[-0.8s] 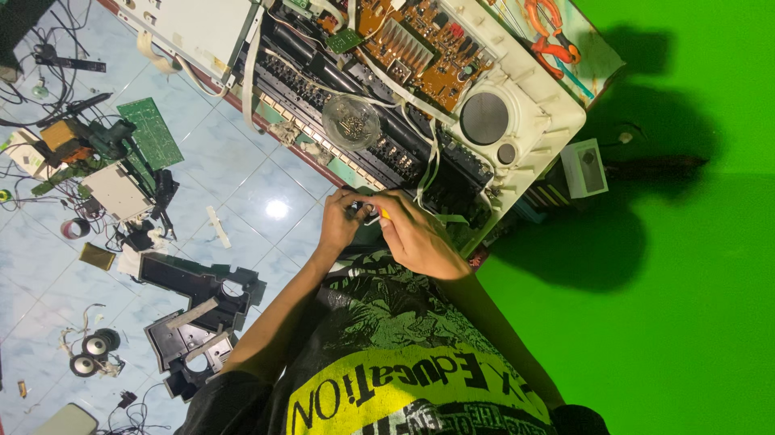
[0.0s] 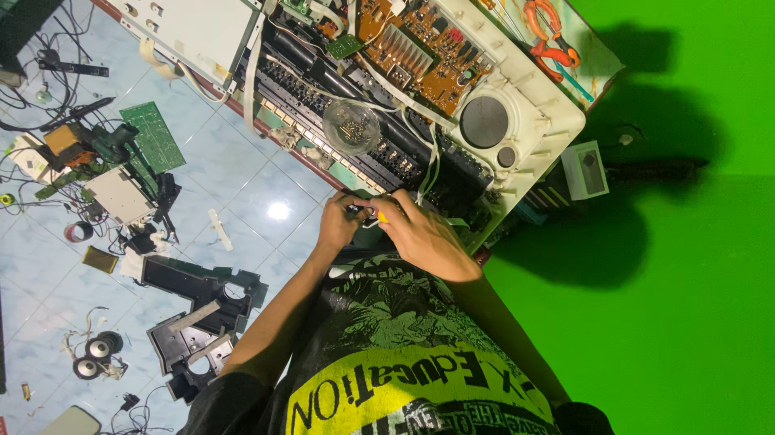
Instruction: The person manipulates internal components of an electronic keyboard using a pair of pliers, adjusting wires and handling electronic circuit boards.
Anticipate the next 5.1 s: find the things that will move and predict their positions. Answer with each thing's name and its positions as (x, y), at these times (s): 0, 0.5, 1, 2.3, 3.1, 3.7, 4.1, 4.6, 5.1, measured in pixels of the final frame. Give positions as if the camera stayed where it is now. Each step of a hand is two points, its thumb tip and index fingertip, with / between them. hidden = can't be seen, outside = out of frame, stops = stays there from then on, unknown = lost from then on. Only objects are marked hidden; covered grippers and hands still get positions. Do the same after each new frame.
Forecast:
right hand: (384, 229)/(379, 205) (376, 211)/(391, 203) (385, 201)/(398, 195) (385, 214)/(395, 208) (386, 215)/(399, 207) (384, 214)/(397, 201) (398, 225)/(370, 195) (400, 220)/(386, 205) (389, 205)/(405, 206)

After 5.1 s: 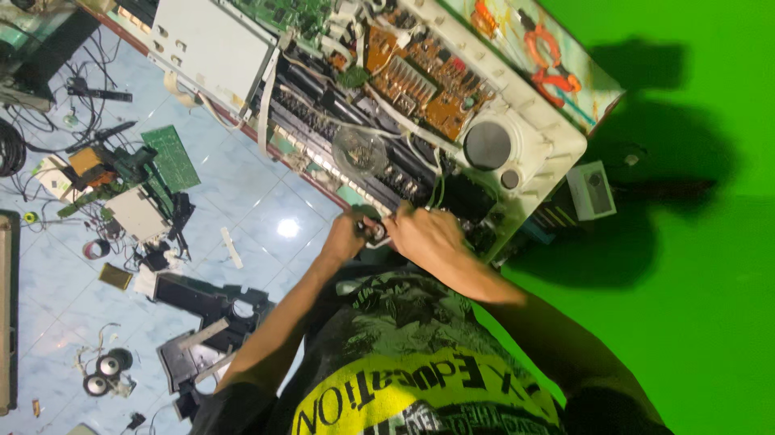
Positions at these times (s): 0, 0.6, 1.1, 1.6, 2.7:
red screwdriver with yellow cap: hidden (383, 220) (391, 208) (386, 215) (425, 179)
left hand: (370, 230)/(373, 223) (370, 227)/(364, 219) (368, 226)/(357, 220) (368, 231)/(363, 219) (377, 221)/(375, 210)
right hand: (392, 222)/(408, 223) (396, 223)/(408, 222) (417, 221)/(414, 206) (411, 229)/(416, 212) (438, 213)/(445, 194)

